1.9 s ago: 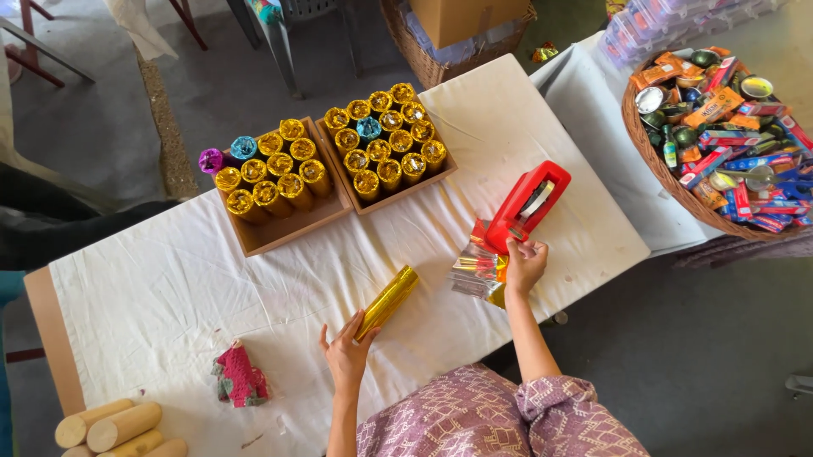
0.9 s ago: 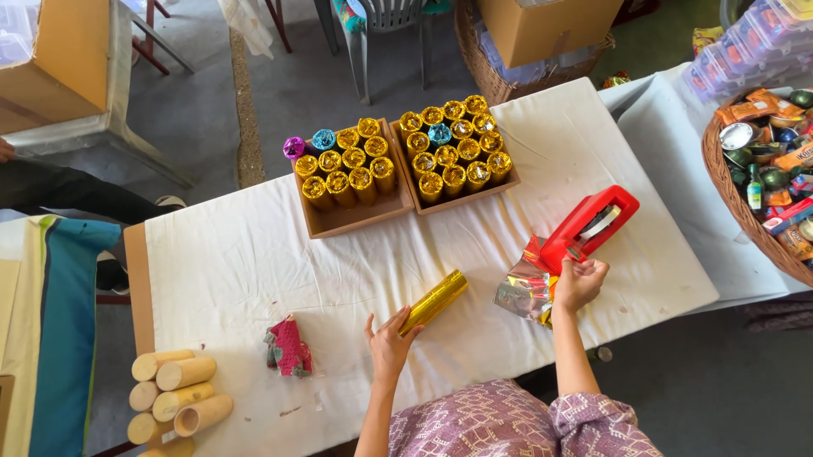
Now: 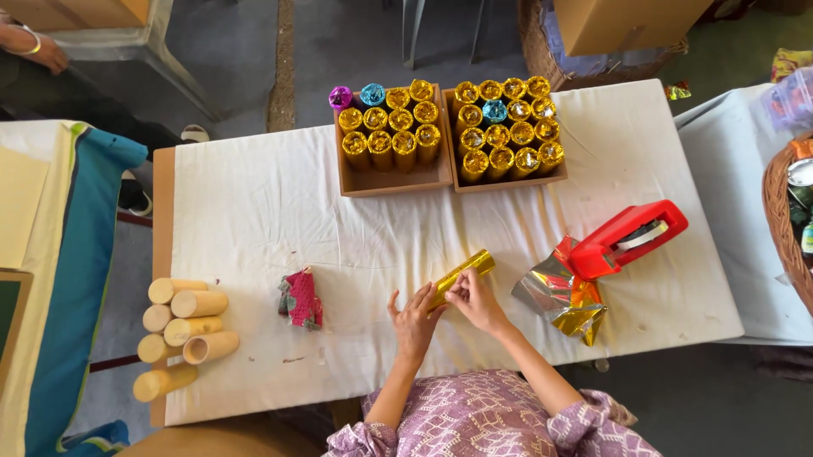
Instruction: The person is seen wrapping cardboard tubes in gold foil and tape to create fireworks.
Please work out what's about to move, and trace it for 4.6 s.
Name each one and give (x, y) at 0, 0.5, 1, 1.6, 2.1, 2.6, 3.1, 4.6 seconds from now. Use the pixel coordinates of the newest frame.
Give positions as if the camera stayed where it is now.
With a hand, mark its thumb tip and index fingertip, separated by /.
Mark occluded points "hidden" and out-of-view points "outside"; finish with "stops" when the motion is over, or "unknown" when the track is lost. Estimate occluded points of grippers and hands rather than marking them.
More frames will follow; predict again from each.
right hand: (448, 292)/(459, 283) (469, 292)/(477, 264) (486, 285)/(492, 268) (485, 284)/(487, 275) (457, 286)/(473, 273) (455, 283)/(466, 271) (458, 286)/(468, 276) (464, 290)/(455, 273)

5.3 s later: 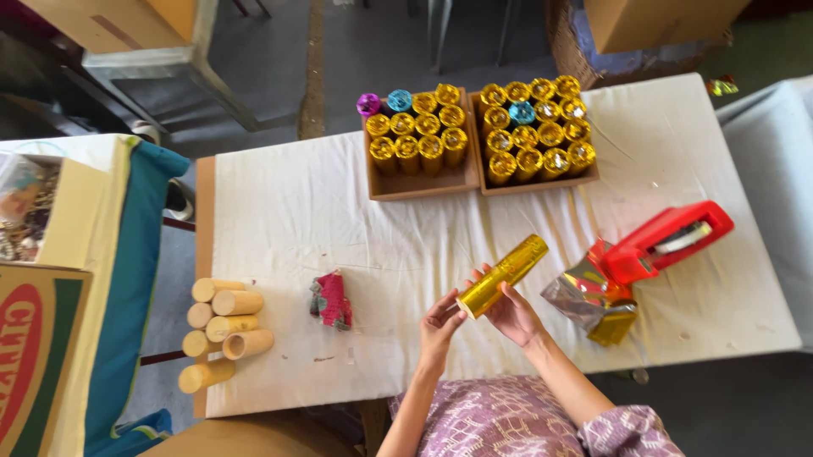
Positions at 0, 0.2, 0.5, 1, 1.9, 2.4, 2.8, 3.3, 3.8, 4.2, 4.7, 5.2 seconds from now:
gold foil-wrapped tube: (503, 275) (500, 276) (495, 276) (478, 274) (473, 283) (472, 283) (477, 286) (471, 288) (465, 289) stops
left hand: (465, 312)/(456, 291) (466, 309)/(460, 292) (457, 313)/(452, 298) (428, 314)/(428, 306) (428, 313)/(431, 308) (445, 288)/(450, 284) (457, 284)/(460, 281) (457, 288)/(456, 282) (458, 298)/(456, 282) (458, 294)/(462, 279) (465, 287)/(462, 282) (464, 286)/(449, 276)
right hand: (503, 286)/(482, 267) (500, 286)/(479, 269) (488, 288)/(477, 269) (458, 290)/(470, 275) (462, 300)/(477, 268) (487, 300)/(491, 267) (496, 275)/(487, 275) (486, 281)/(482, 276) (477, 286)/(474, 280) (478, 287)/(474, 277) (475, 288)/(476, 286) (474, 289)/(471, 281)

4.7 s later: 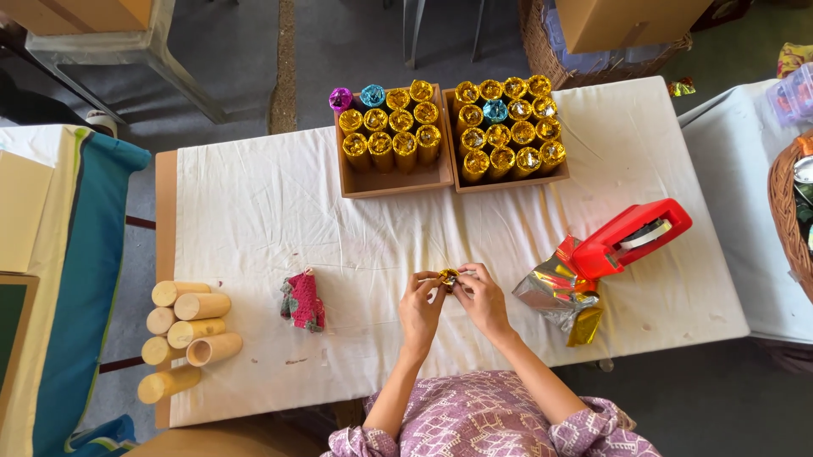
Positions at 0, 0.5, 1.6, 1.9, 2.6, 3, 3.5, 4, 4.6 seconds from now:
right hand: (453, 286)/(454, 284) (452, 286)/(449, 279) (451, 283)/(455, 267) (453, 278)/(453, 273) (452, 290)/(448, 273) (456, 286)/(451, 269) stops

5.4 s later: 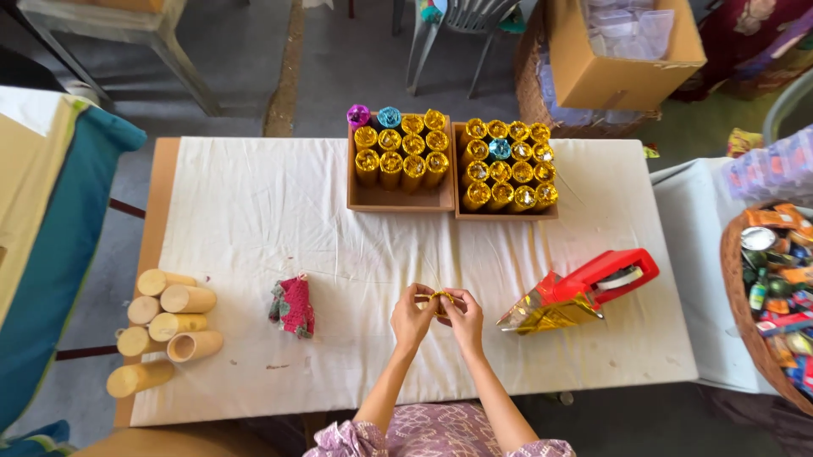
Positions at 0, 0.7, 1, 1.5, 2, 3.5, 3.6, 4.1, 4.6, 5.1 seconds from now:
left hand: (435, 294)/(429, 292) (432, 302)/(427, 288) (434, 298)/(429, 285) (449, 316)/(434, 285) (450, 308)/(436, 285) (455, 304)/(450, 280) (452, 304)/(446, 277) (458, 309)/(453, 276) (450, 297)/(430, 273) (446, 297)/(427, 273)
right hand: (445, 294)/(443, 287) (443, 293)/(443, 288) (439, 289)/(442, 285) (444, 289)/(452, 280) (438, 307)/(443, 292) (455, 298)/(453, 285) (453, 299)/(451, 289) (450, 297)/(457, 293) (481, 214)/(488, 196) (480, 205)/(481, 194)

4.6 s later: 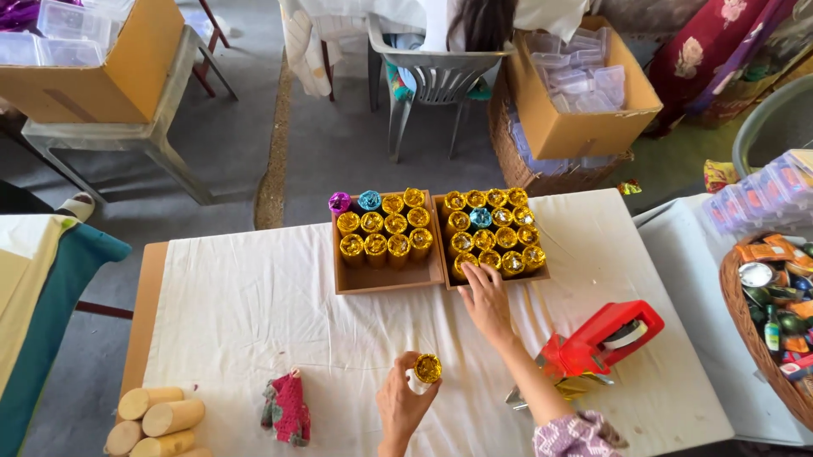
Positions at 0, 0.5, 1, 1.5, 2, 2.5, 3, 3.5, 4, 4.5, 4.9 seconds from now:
gold foil-wrapped tube: (424, 372) (422, 371) (421, 374) (424, 379) (419, 383) (421, 385) (370, 330) (353, 270) (354, 264) stops
left hand: (438, 379)/(413, 356) (434, 379)/(411, 355) (434, 384)/(410, 357) (436, 387)/(413, 359) (434, 390)/(408, 361) (434, 393)/(409, 363) (385, 333)/(348, 316) (366, 273)/(333, 267) (367, 271)/(339, 260) (421, 444)/(406, 396) (333, 427)/(320, 409)
right hand: (460, 286)/(465, 266) (459, 274)/(459, 263) (502, 269)/(507, 252) (495, 272)/(500, 257) (459, 278)/(456, 260) (456, 270)/(459, 268) (463, 301)/(473, 296) (446, 366)/(455, 343) (443, 365)/(451, 342) (442, 363)/(449, 341) (447, 376)/(454, 348)

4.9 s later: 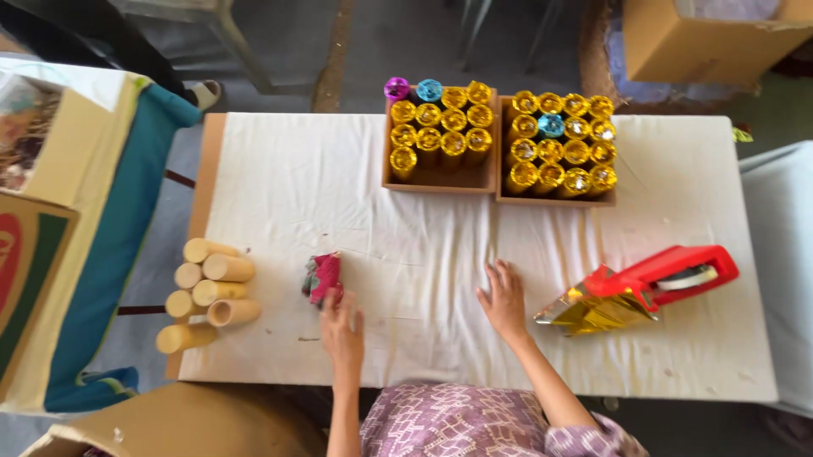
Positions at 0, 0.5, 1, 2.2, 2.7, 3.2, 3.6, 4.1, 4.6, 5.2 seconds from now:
red patterned cloth: (323, 278) (404, 277) (485, 288) (483, 289) (485, 297) (499, 294) (471, 308) (501, 286) (498, 291) (470, 306)
plain cardboard tube: (234, 312) (234, 312) (234, 312) (462, 299) (460, 304) (469, 302) (479, 292) (471, 296) (470, 298) (475, 293)
left hand: (365, 314)/(355, 297) (399, 300)/(387, 287) (271, 316)/(242, 306) (465, 313)/(439, 278) (465, 319)/(443, 280) stops
right hand: (476, 288)/(488, 264) (464, 291)/(462, 279) (482, 296)/(490, 276) (467, 298)/(468, 279) (465, 304)/(466, 287) (489, 283)/(504, 282) (453, 307)/(463, 291) (494, 267)/(501, 266) (488, 283)/(500, 276) (460, 304)/(464, 290)

